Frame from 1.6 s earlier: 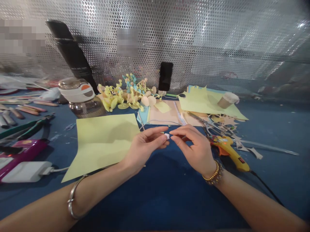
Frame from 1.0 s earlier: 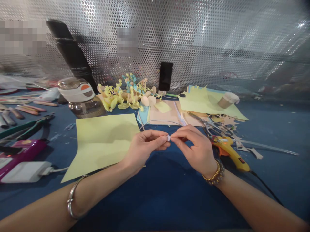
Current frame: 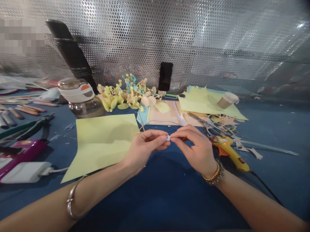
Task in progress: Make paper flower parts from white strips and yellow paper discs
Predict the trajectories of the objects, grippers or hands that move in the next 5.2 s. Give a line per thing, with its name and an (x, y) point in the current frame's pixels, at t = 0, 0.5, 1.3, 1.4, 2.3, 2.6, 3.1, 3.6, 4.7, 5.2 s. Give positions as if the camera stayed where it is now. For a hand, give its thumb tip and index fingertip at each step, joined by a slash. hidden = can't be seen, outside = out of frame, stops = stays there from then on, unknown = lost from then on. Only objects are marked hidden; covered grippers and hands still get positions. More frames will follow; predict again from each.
left hand: (168, 137)/(167, 136) (169, 137)/(168, 136) (168, 137)/(167, 135) (168, 137)/(168, 135) (167, 138)/(166, 137) (168, 137)/(167, 136) (167, 137)/(166, 138) (166, 139)/(166, 140) (166, 140)/(166, 144) (167, 139)/(165, 138)
right hand: (173, 138)/(171, 138) (173, 138)/(172, 140) (173, 137)/(172, 139) (173, 137)/(172, 139) (173, 138)/(172, 138) (173, 138)/(172, 138) (174, 137)/(172, 141) (173, 140)/(172, 142) (174, 141)/(172, 146) (175, 141)/(173, 143)

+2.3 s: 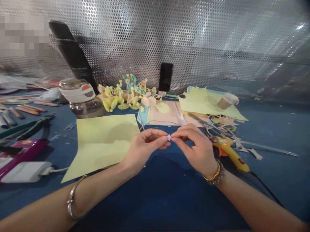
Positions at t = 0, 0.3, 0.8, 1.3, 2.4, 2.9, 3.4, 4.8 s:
small white folded paper star: (169, 137) (169, 138) (170, 140) (170, 141) (170, 144) (169, 138) (170, 140) (171, 143)
left hand: (168, 138)/(167, 137) (168, 137)/(167, 136) (167, 138)/(167, 138) (166, 139)/(166, 140) (166, 140)/(166, 144) (167, 140)/(166, 138) (168, 140)/(167, 140) (165, 143)/(167, 144)
right hand: (173, 138)/(172, 138) (173, 138)/(172, 138) (174, 138)/(173, 141) (174, 140)/(172, 143) (174, 141)/(172, 147) (175, 141)/(173, 143) (174, 142)/(173, 138) (175, 141)/(173, 143)

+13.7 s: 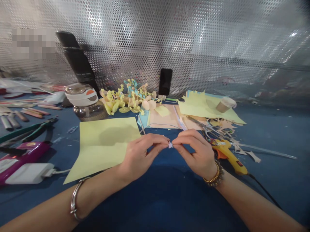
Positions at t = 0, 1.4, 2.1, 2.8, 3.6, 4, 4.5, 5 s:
small white folded paper star: (170, 145) (166, 116) (166, 121) (166, 121) hidden hidden hidden hidden
left hand: (164, 144)/(169, 146) (146, 122)/(149, 120) (148, 126)/(151, 125) (147, 127)/(149, 126) (136, 103)/(137, 99) (128, 115)/(129, 114) (134, 116)/(134, 110) (170, 113)/(170, 109)
right hand: (175, 144)/(173, 145) (167, 116)/(167, 118) (170, 116)/(167, 117) (167, 122)/(167, 121) (183, 142)/(180, 141) (175, 157)/(171, 156) (171, 164)/(166, 162) (173, 162)/(169, 161)

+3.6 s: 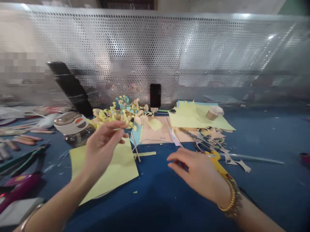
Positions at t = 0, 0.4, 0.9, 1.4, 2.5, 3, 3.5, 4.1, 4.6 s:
yellow paper disc: (155, 124) (155, 124) (155, 124) (158, 125) (151, 131) stops
left hand: (123, 131)/(125, 126) (118, 138)/(121, 135) (127, 135)/(127, 128) (162, 128)/(162, 123) (146, 136)/(152, 131) (142, 132)/(143, 130) (173, 117)/(170, 116) (175, 120)/(169, 123) (176, 116)/(174, 116)
right hand: (171, 163)/(169, 162) (165, 178)/(161, 177) (161, 187)/(157, 185) (164, 184)/(159, 183) (162, 186)/(158, 185) (161, 189)/(156, 188) (163, 185)/(160, 184) stops

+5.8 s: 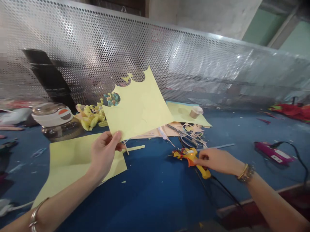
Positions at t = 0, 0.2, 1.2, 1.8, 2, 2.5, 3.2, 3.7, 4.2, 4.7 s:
yellow paper sheet with round cutouts: (138, 108) (137, 109) (136, 112) (136, 112) (136, 112) (137, 113) (137, 115) (143, 120) (147, 116) (144, 127)
metal scissors: (183, 135) (183, 135) (190, 122) (209, 107) (203, 122) (207, 153) (204, 114) (177, 126) (180, 127) (184, 125)
left hand: (122, 132)/(121, 135) (123, 133)/(122, 135) (123, 133)/(121, 135) (123, 133)/(121, 135) (123, 134)/(121, 135) (123, 134)/(122, 135) (129, 138)/(124, 137) (143, 150)/(143, 149) (135, 144)/(137, 142) (140, 151)/(129, 161)
right hand: (193, 155)/(202, 160) (191, 136)/(193, 139) (191, 130)/(198, 131) (197, 117)/(200, 122) (194, 137)/(203, 137) (200, 159)/(207, 156) (184, 125)/(192, 131) (160, 139)/(171, 140) (164, 139)/(173, 140) (169, 137)/(177, 136)

